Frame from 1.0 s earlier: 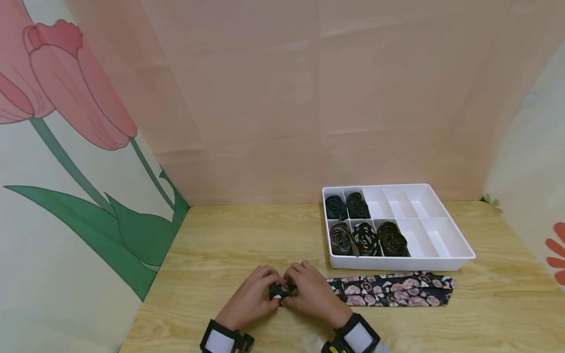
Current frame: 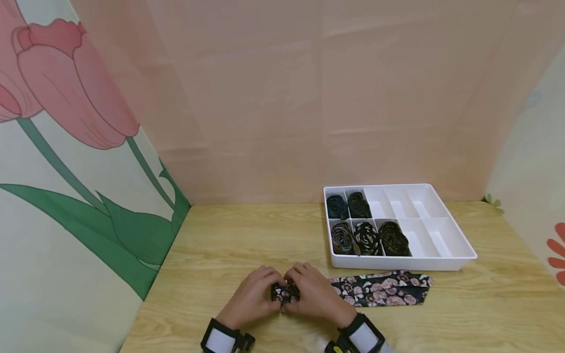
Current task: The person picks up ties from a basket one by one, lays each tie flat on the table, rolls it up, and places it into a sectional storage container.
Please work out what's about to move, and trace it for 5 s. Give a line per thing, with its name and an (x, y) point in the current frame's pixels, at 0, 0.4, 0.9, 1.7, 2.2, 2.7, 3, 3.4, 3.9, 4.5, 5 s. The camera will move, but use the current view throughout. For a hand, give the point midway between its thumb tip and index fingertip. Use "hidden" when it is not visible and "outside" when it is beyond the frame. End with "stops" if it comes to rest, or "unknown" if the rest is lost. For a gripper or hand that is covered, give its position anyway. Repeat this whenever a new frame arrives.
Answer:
black tie with pink floral pattern: (355, 290) (354, 291) (355, 290) (288, 296) (293, 297) (298, 298) (300, 298) (302, 300) (304, 301) (307, 302) (310, 303)
left hand: (300, 295) (300, 296) (302, 296) (305, 297) (309, 298) (312, 299) (314, 300) (316, 302) (318, 304) (320, 302) (325, 302)
right hand: (300, 295) (300, 296) (303, 296) (305, 298) (310, 297) (314, 299) (317, 300) (317, 301) (321, 302) (324, 302) (326, 303)

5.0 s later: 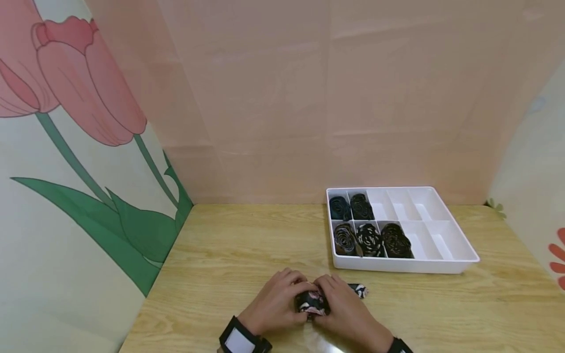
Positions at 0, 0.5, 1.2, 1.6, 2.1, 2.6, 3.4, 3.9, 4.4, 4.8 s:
black tie with pink floral pattern: (312, 303) (315, 304) (317, 302) (316, 305) (316, 307) (316, 301) (324, 294) (320, 295) (324, 296) (344, 265)
left hand: (327, 302) (328, 304) (330, 304) (330, 306) (332, 305) (330, 293) (335, 298) (335, 295) (332, 280) (328, 251)
right hand: (328, 303) (328, 304) (332, 304) (331, 305) (329, 304) (331, 304) (338, 295) (335, 299) (336, 296) (355, 262)

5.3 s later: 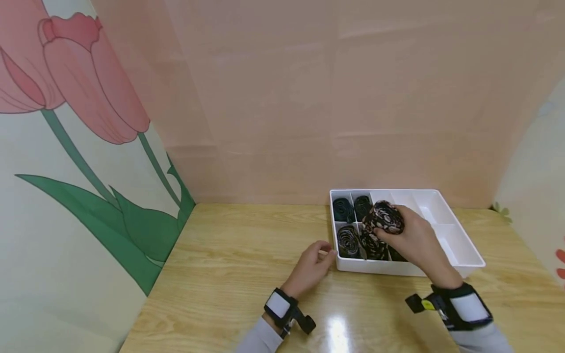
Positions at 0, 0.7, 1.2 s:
black tie with pink floral pattern: (384, 220) (391, 201) (385, 201)
right hand: (396, 220) (407, 202) (400, 204)

